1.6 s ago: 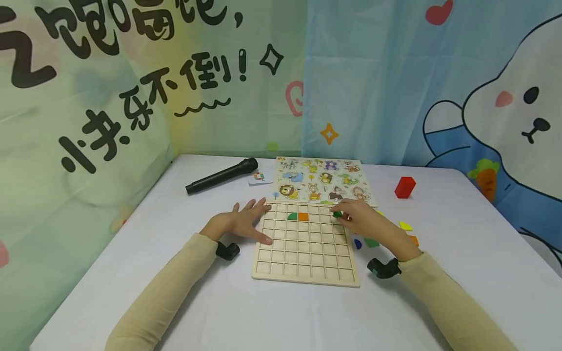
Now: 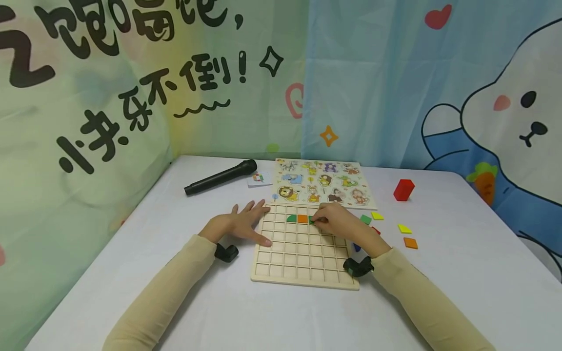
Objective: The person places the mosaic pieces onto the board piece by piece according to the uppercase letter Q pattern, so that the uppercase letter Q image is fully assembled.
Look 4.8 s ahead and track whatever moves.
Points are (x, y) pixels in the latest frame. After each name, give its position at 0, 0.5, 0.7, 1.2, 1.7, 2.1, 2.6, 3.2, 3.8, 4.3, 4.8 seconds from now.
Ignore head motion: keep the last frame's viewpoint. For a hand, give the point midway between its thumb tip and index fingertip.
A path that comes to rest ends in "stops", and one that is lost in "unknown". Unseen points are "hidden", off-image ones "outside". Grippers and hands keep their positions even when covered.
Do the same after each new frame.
red square tile: (358, 233) (358, 233) (358, 233) (358, 233) (358, 233) (358, 233) (358, 233) (356, 229) (350, 224) (345, 224) (338, 225)
right hand: (318, 222) (319, 221) (320, 222) (321, 224) (328, 218) (342, 214) (356, 228) (360, 233) (353, 226) (349, 226) (341, 227)

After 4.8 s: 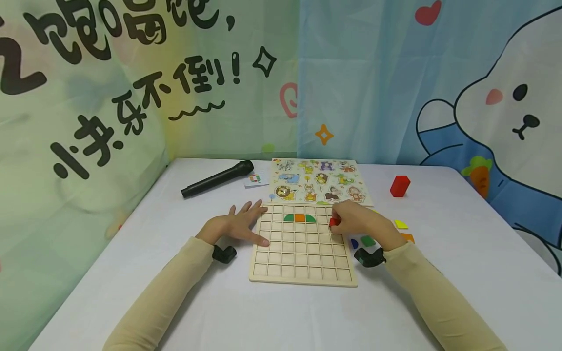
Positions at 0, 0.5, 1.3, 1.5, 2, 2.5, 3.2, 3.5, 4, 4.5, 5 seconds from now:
red square tile: (335, 222) (323, 221) (307, 224) (302, 226) (296, 227) (295, 227) (290, 226) stops
right hand: (339, 224) (326, 223) (312, 226) (308, 228) (304, 229) (301, 231) (299, 229) (300, 228) (301, 228) (311, 228) (333, 228)

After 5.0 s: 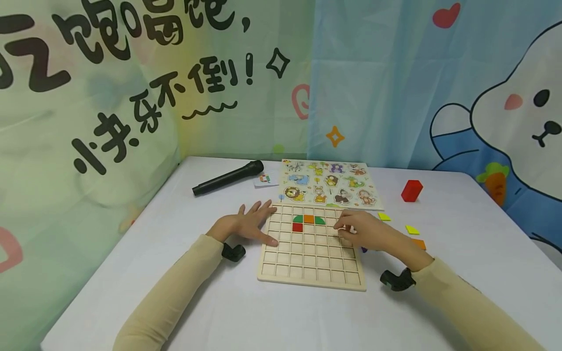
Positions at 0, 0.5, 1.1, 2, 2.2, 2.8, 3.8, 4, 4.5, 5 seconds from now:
red square tile: (381, 233) (381, 233) (381, 233) (388, 233) (388, 232) (370, 227) (332, 230) (324, 232) (303, 236) (297, 236)
right hand: (342, 231) (382, 230) (382, 235) (390, 237) (390, 237) (372, 232) (337, 233) (329, 235) (310, 240) (305, 239)

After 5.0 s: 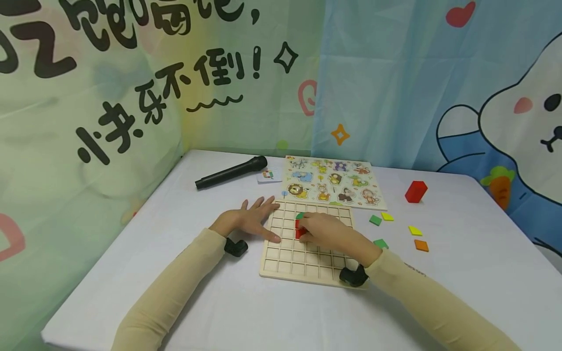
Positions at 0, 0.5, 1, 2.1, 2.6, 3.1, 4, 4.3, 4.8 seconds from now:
right hand: (308, 237) (307, 236) (307, 236) (309, 236) (311, 238) (327, 229) (377, 242) (381, 247) (382, 243)

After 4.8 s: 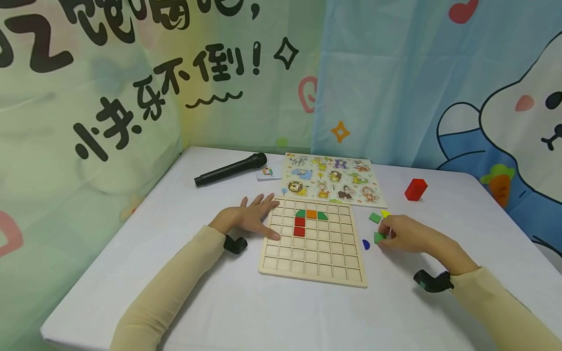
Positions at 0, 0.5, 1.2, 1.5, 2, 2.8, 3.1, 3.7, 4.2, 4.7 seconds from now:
green square tile: (379, 238) (362, 230) (333, 225) (326, 226) stops
right hand: (381, 240) (364, 233) (336, 226) (328, 227) stops

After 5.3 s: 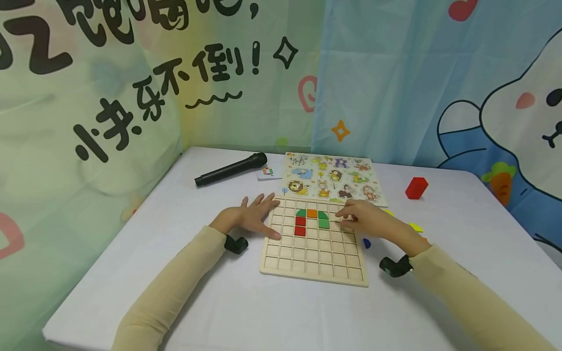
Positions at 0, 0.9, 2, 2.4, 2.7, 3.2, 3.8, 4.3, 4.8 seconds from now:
green square tile: (376, 216) (376, 216) (371, 218) (363, 220) (352, 224) (336, 230) (327, 232) stops
right hand: (343, 221) (377, 217) (374, 220) (366, 221) (357, 225) (339, 231) (331, 234) stops

